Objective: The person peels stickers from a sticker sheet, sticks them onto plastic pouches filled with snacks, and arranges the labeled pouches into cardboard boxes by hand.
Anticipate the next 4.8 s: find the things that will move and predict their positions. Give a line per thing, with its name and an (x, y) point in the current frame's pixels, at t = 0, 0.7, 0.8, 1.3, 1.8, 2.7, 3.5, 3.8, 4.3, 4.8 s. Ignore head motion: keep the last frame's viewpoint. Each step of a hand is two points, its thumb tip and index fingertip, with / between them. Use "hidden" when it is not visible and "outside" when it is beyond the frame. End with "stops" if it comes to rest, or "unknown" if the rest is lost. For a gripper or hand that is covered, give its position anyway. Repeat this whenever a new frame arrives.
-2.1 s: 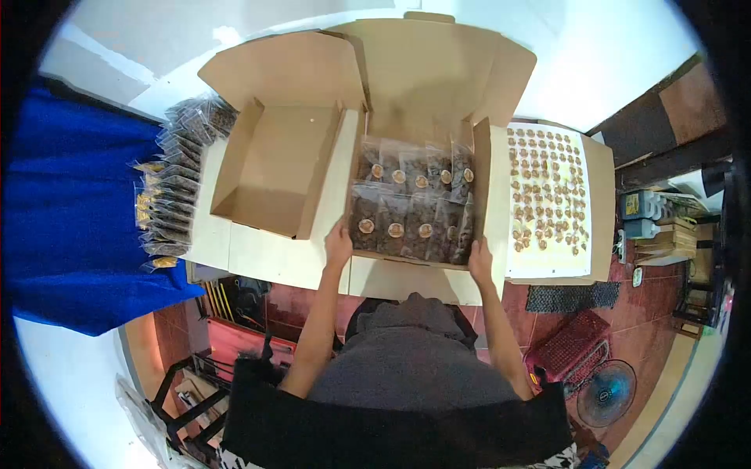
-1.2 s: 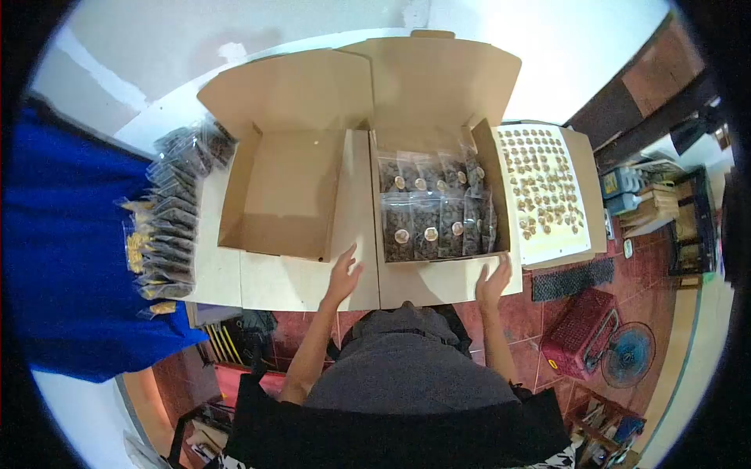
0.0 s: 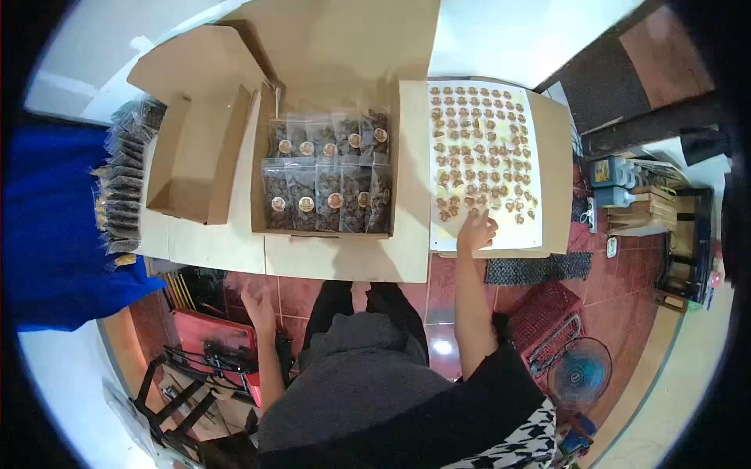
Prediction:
round brown sticker: (475, 211) (428, 197) (361, 187) (146, 251) (123, 237) (118, 128) (129, 117) (132, 116) (70, 161) (60, 241)
clear pouch of dark snacks: hidden hidden hidden hidden hidden (114, 138) (122, 130) (126, 128) (75, 186) (106, 248)
left hand: (265, 287)/(248, 278) (240, 301)/(224, 293) (224, 305)/(210, 299) (179, 343)/(173, 342) (149, 318)/(146, 318) (106, 245)/(110, 240) (101, 235)/(106, 230) (103, 243)/(107, 238) (95, 240)/(91, 226) (107, 257)/(110, 239)
right hand: (476, 212)/(484, 212) (420, 200)/(430, 183) (348, 205)/(364, 176) (162, 271)/(145, 251) (135, 254)/(121, 241) (123, 148)/(117, 128) (128, 130)/(129, 114) (130, 129)/(132, 113) (76, 180)/(70, 161) (70, 257)/(61, 239)

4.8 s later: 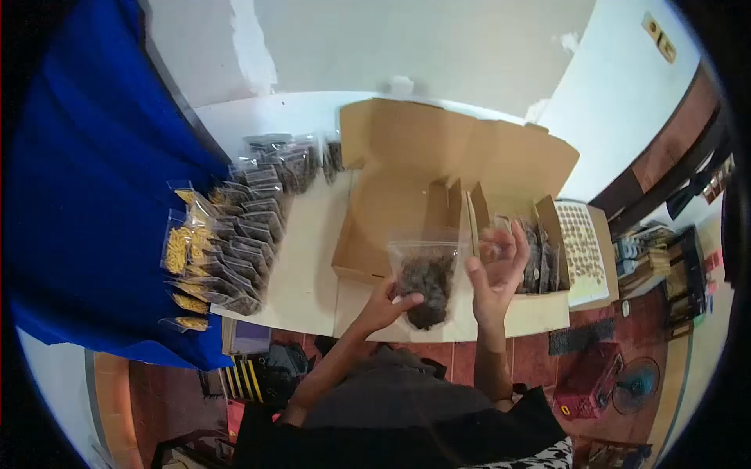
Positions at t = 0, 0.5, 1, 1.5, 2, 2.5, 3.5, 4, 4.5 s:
round brown sticker: (502, 224) (433, 265) (367, 281) (313, 266) (302, 260) (326, 247) (362, 250) (359, 256) (359, 257)
clear pouch of dark snacks: (424, 281) (382, 268) (348, 250) (310, 249) (301, 238) (329, 229) (367, 246) (361, 251) (362, 251)
left hand: (418, 296)/(417, 274) (377, 285)/(371, 266) (340, 268)/(337, 247) (297, 263)/(304, 249) (299, 260)/(299, 242) (321, 240)/(327, 231) (345, 236)/(339, 229) (345, 247)/(342, 233) (347, 247)/(340, 232)
right hand: (468, 261)/(508, 223) (437, 273)/(439, 262) (372, 285)/(375, 276) (322, 286)/(324, 270) (306, 278)/(309, 263) (334, 248)/(355, 237) (365, 246)/(373, 249) (360, 250)/(379, 248) (359, 253)/(379, 250)

